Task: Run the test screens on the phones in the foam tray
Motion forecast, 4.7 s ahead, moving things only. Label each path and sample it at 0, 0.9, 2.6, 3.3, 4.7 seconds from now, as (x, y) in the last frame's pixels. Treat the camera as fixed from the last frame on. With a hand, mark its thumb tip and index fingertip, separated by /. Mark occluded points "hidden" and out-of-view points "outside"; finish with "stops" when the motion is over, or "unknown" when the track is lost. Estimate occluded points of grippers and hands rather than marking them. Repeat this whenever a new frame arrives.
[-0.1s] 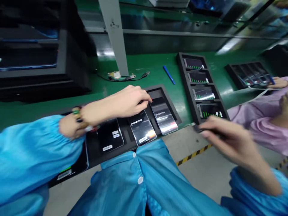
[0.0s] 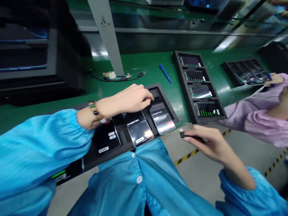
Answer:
short black adapter cable: (187, 134) (174, 134) hidden hidden hidden
short black adapter cable: hidden hidden hidden (168, 155) (150, 143)
left hand: (150, 100)/(152, 103) (159, 96)/(154, 104) (119, 70)/(117, 73) (134, 93)/(131, 93) (133, 102)/(127, 109)
right hand: (186, 140)/(183, 139) (174, 136)/(171, 135) (147, 95)/(145, 88) (169, 160)/(170, 158) (149, 145)/(157, 149)

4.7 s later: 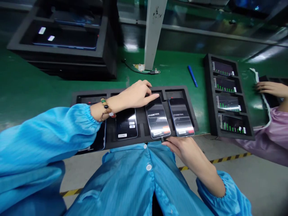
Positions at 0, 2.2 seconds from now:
silver-edged smartphone: (157, 118) (136, 122)
left hand: (158, 96)/(148, 102) (69, 137)/(85, 131)
right hand: (163, 142)/(169, 148) (119, 178)/(118, 172)

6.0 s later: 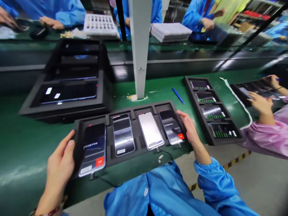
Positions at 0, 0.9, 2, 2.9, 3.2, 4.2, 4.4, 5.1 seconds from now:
left hand: (72, 142)/(72, 133) (67, 144)/(72, 137) (94, 159)/(83, 140) (87, 157)/(94, 147) (76, 151)/(82, 139) (123, 129)/(133, 115) (157, 114)/(155, 111) (176, 110)/(163, 115)
right hand: (184, 118)/(177, 113) (164, 149)/(158, 143) (161, 142)/(154, 136) (183, 130)/(177, 125) (183, 133)/(178, 126) (177, 146)/(185, 138) (176, 146)/(182, 145) (178, 149)/(179, 149)

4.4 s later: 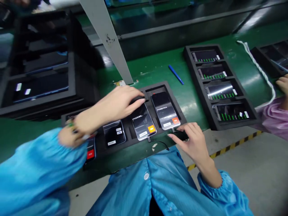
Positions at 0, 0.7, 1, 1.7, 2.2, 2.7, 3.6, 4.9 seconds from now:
blue smartphone: (165, 110) (166, 116) (166, 115) (166, 115) (167, 116) (166, 116) (166, 115) (170, 119)
short black adapter cable: (179, 134) (176, 138) (182, 141) (181, 141) (177, 138) stops
left hand: (143, 101)/(144, 98) (170, 93)/(157, 100) (163, 106)/(159, 98) (163, 106)/(159, 98) (167, 108)/(161, 96) (167, 106)/(160, 97) (167, 108)/(161, 97) (169, 126)/(176, 123)
right hand: (171, 134)/(178, 132) (173, 137)/(173, 137) (176, 143)/(176, 140) (179, 143)/(176, 142) (176, 140)/(174, 142) (175, 140)/(173, 141) (174, 140)/(177, 144) (174, 139)/(174, 140)

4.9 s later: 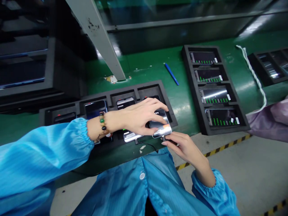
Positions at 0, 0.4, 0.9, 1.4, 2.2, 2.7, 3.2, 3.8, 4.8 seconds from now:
blue smartphone: (160, 121) (158, 119) (158, 118) (156, 116) stops
short black adapter cable: (166, 140) (165, 140) (166, 140) (168, 140) (173, 139) (170, 140) (168, 141) stops
short black adapter cable: (147, 145) (147, 145) (147, 145) (147, 145) (147, 145) (147, 145) (144, 147) (140, 139) (146, 174)
short black adapter cable: (79, 173) (79, 173) (79, 173) (79, 173) (79, 173) (79, 173) (79, 173) (64, 172) (144, 188)
left hand: (157, 129)/(166, 126) (153, 110)/(161, 103) (155, 116)/(158, 99) (158, 108)/(158, 99) (108, 106)/(114, 96) (36, 157)/(49, 146) unknown
right hand: (163, 143)/(163, 143) (163, 143)/(163, 143) (163, 143)/(163, 142) (163, 142)/(165, 140) (170, 142)/(171, 137) (145, 128)/(135, 121) (136, 154)/(138, 149) (136, 141)/(138, 144) (151, 188)/(138, 181)

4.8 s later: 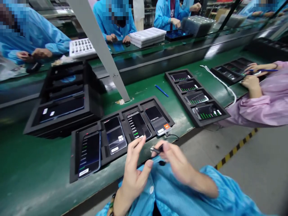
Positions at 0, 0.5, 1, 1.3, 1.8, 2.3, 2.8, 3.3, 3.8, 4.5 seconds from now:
short black adapter cable: (158, 150) (135, 96) (129, 104) stops
short black adapter cable: (158, 150) (133, 96) (125, 102) stops
left hand: (148, 158)/(144, 139) (113, 163)/(118, 154) (67, 170)/(70, 161) (76, 167)/(85, 163) (65, 166)/(69, 160) (69, 162)/(71, 159) (76, 157)/(88, 150) (76, 155)/(88, 148) (67, 159)/(79, 150) (68, 163)/(72, 159)
right hand: (161, 144)/(153, 155) (132, 100)/(136, 102) (135, 113)/(131, 110) (145, 134)/(139, 135) (164, 110)/(162, 106) (168, 109)/(167, 109) (142, 123)/(136, 122) (142, 122)/(135, 122) (142, 120)/(136, 119) (167, 106)/(167, 108)

